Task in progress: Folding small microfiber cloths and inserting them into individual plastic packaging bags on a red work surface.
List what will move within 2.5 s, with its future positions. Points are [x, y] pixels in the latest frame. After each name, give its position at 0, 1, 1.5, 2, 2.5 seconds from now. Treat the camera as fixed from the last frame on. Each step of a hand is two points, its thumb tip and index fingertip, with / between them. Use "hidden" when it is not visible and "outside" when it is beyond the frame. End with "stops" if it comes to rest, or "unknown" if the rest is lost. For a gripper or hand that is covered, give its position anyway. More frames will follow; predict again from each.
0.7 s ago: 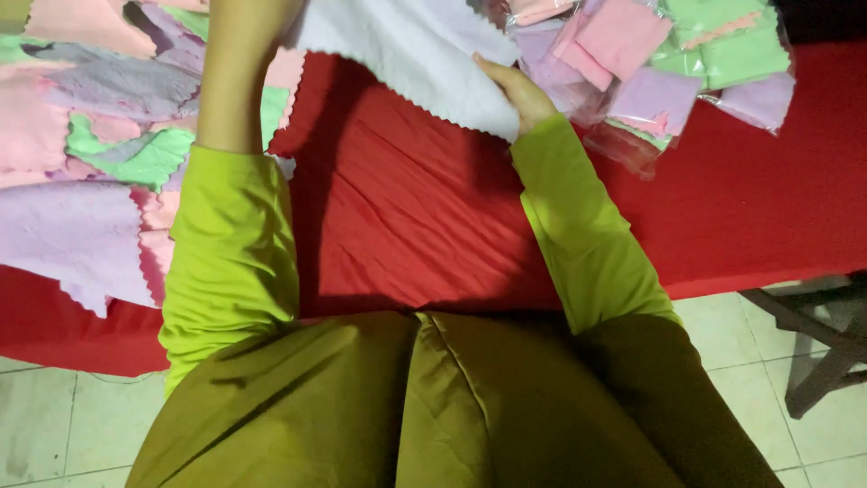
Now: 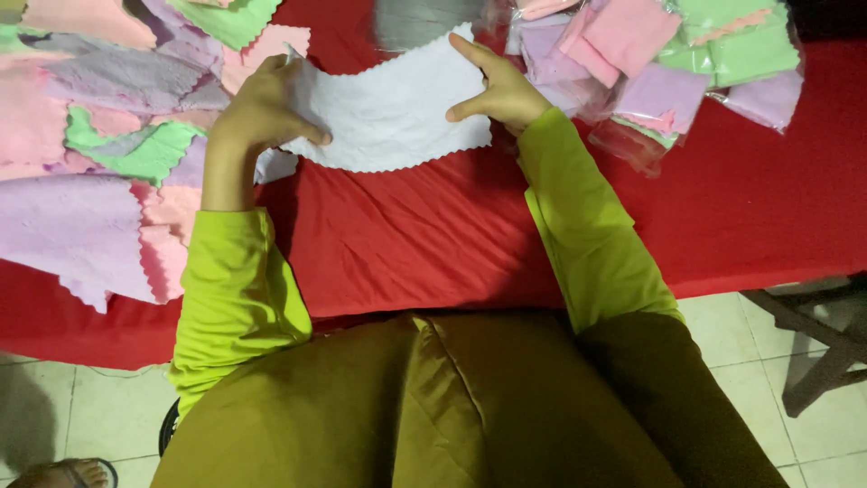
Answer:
pale blue and mint green two-sided cloth: [389, 108] [417, 121] [396, 123] [386, 120] [388, 119]
left hand: [328, 145]/[295, 62] [410, 121]/[384, 84] [377, 65]/[369, 45] [370, 109]/[364, 68] [361, 162]/[382, 149]
right hand: [449, 121]/[452, 42] [420, 129]/[439, 100] [420, 124]/[424, 124] [370, 166]/[376, 164] [437, 129]/[396, 135]

